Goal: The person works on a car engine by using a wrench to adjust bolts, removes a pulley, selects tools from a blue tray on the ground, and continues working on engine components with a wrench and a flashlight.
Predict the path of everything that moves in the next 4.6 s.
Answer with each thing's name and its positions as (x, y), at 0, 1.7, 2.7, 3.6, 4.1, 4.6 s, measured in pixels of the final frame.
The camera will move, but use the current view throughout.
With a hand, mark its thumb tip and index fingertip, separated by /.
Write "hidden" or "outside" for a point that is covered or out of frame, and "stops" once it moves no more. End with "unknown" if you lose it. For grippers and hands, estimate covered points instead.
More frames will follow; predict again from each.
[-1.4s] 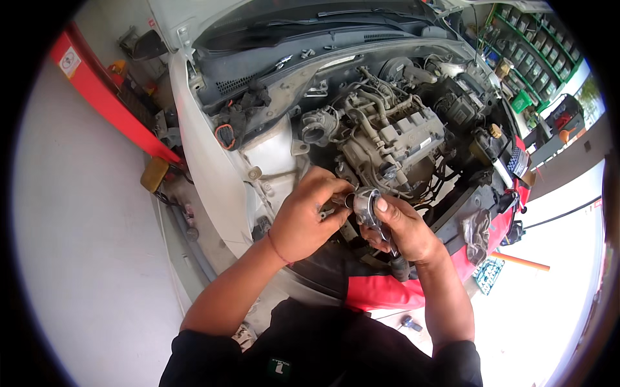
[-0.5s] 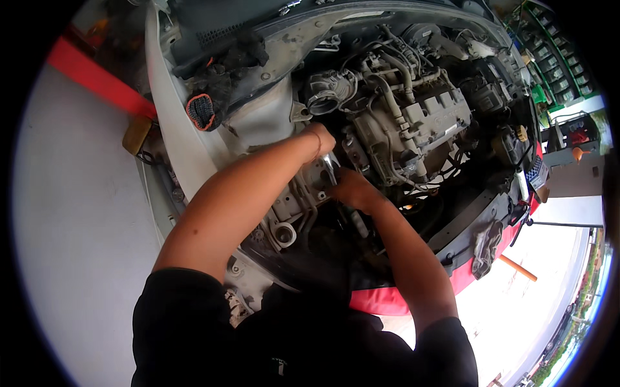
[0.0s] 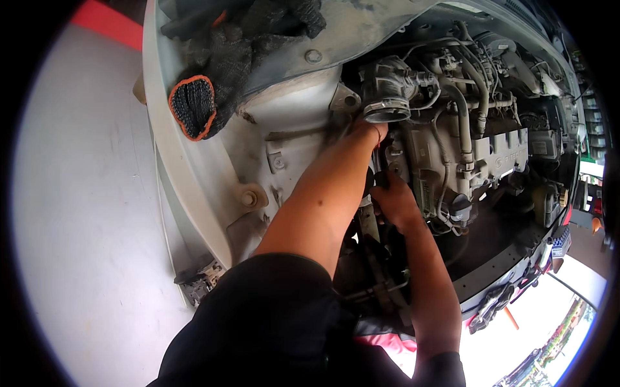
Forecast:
chrome ratchet wrench with dark grip: (380, 172) (381, 188) (378, 151) (383, 188) (383, 184) (382, 180)
left hand: (381, 121)/(379, 115) (383, 130)/(385, 124) (392, 135)/(392, 131) (397, 143)/(389, 127) (371, 111)/(378, 115) (382, 121)/(380, 117)
right hand: (375, 190)/(377, 180) (388, 211)/(387, 213) (371, 156)/(387, 161) (381, 219)/(389, 214) (388, 218)/(400, 210) (389, 205)/(404, 196)

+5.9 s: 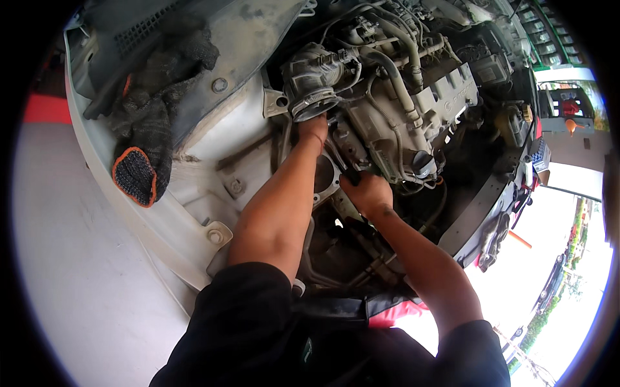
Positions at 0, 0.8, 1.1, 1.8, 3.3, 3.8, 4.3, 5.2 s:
chrome ratchet wrench with dark grip: (346, 166) (339, 163) (344, 166) (339, 162) (392, 214) (398, 213) (401, 220) (392, 211)
left hand: (325, 104)/(318, 101) (316, 102)/(317, 105) (327, 103)/(321, 100) (319, 113)/(309, 112) (368, 171)/(377, 174) (378, 177)/(385, 179) (388, 181)/(395, 183) (376, 173)/(386, 175)
right hand: (343, 179)/(358, 184) (341, 182)/(353, 176) (348, 186)/(360, 178) (348, 189)/(359, 184) (398, 230)/(405, 222) (406, 233)/(417, 229) (396, 228)/(411, 228) (393, 223)/(402, 219)

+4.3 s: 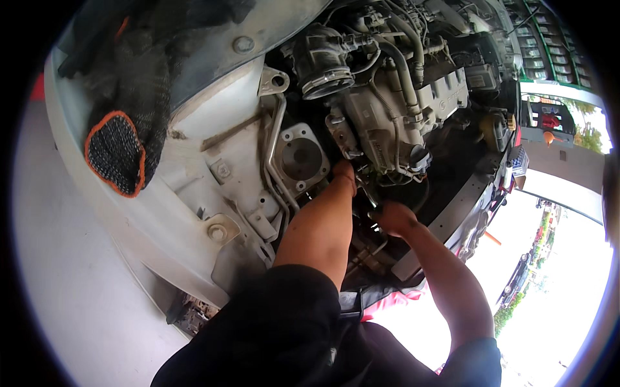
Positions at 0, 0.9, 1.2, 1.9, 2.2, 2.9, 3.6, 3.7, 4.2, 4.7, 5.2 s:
chrome ratchet wrench with dark grip: (372, 200) (364, 193) (361, 188) (364, 196) (363, 190) (366, 199) stops
left hand: (355, 161)/(362, 162) (344, 154)/(355, 155) (341, 154)/(352, 156) (339, 156)/(346, 158) (336, 151)/(345, 154) (340, 158)/(347, 159) (339, 158)/(344, 160) (338, 161)/(344, 162) (338, 161)/(341, 162) (338, 160)/(343, 162) (335, 164)/(340, 165)
right hand: (371, 211)/(385, 210) (368, 207)/(376, 201) (363, 197)/(377, 196) (369, 212)/(383, 208) (370, 203)/(379, 198) (371, 203)/(386, 213) (370, 207)/(383, 208) (368, 202)/(378, 202) (368, 205)/(383, 210) (371, 212)/(385, 211) (369, 210)/(380, 208)

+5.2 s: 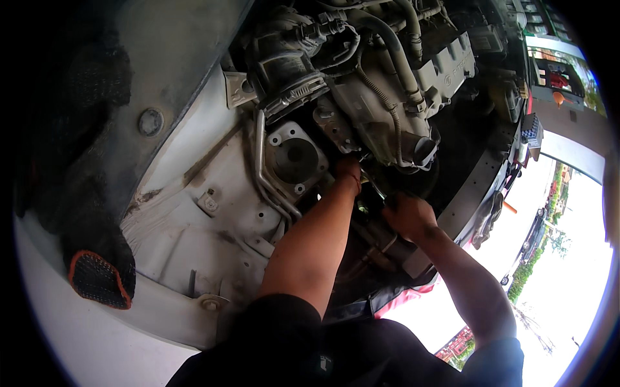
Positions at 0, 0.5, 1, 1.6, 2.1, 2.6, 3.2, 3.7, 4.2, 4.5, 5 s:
chrome ratchet wrench with dark grip: (382, 194) (337, 170) (320, 147) (324, 140) (330, 143) (361, 207) (370, 192) (370, 187) (363, 183) (367, 187) (378, 191)
left hand: (352, 155)/(357, 155) (297, 131)/(307, 142) (300, 95)/(297, 95) (301, 83)/(301, 86) (310, 85)/(307, 88) (333, 171)/(330, 176) (346, 155)/(350, 156) (340, 144)/(348, 144) (343, 146)/(350, 144) (348, 141)/(354, 138) (355, 151)/(356, 148)
right hand: (387, 210)/(398, 206) (359, 196)/(368, 189) (325, 167)/(338, 160) (329, 167)/(344, 166) (334, 166)/(351, 163) (379, 232)/(386, 233) (382, 210)/(389, 210) (384, 216)/(395, 206) (392, 188)/(405, 178) (384, 190)/(398, 178) (385, 207)/(392, 189)

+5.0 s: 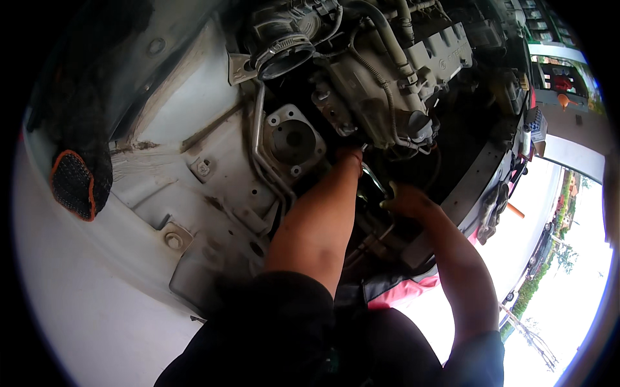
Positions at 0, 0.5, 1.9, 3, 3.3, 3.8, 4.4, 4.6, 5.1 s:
chrome ratchet wrench with dark grip: (379, 185) (369, 173) (372, 185) (368, 174) (368, 168) (370, 169) (356, 176) (350, 168) (352, 164)
left hand: (357, 146)/(358, 144) (347, 137)/(355, 136) (352, 146)/(354, 147) (313, 147)/(308, 141) (317, 174)/(312, 172) (338, 158)/(334, 157) (332, 145)/(335, 144) (326, 138)/(331, 139) (329, 139)/(330, 138)
right hand: (384, 197)/(392, 181) (381, 187)/(388, 183) (389, 203)/(393, 195) (381, 183)/(378, 168) (371, 171)/(370, 154) (364, 171)/(370, 161) (362, 182)/(371, 177) (361, 173)/(366, 175) (363, 173)/(373, 174)

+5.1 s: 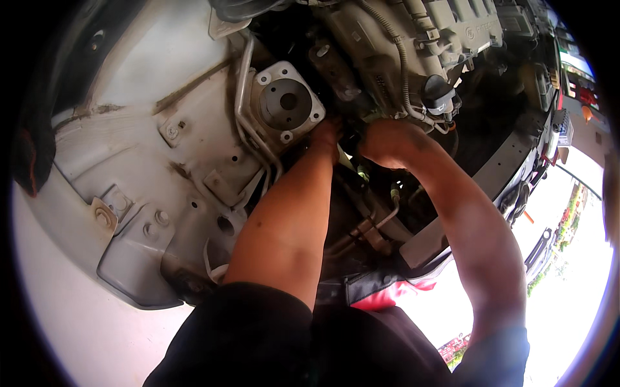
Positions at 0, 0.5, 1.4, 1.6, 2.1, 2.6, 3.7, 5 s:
chrome ratchet wrench with dark grip: (355, 134) (362, 138) (362, 140) (362, 138) (357, 134) (362, 138) (382, 137) (353, 128)
left hand: (332, 105)/(335, 105) (333, 106)/(337, 106) (334, 109)/(335, 106) (334, 106)/(335, 105) (336, 105)/(348, 100) (340, 104)/(343, 100) (374, 130)/(369, 127) (303, 74)/(299, 73)
right hand: (365, 145)/(377, 148) (365, 166)/(383, 155) (361, 159)/(378, 152) (361, 151)/(377, 145) (358, 144)/(379, 148) (362, 152)/(381, 156) (382, 146)/(392, 142) (360, 138)/(371, 146)

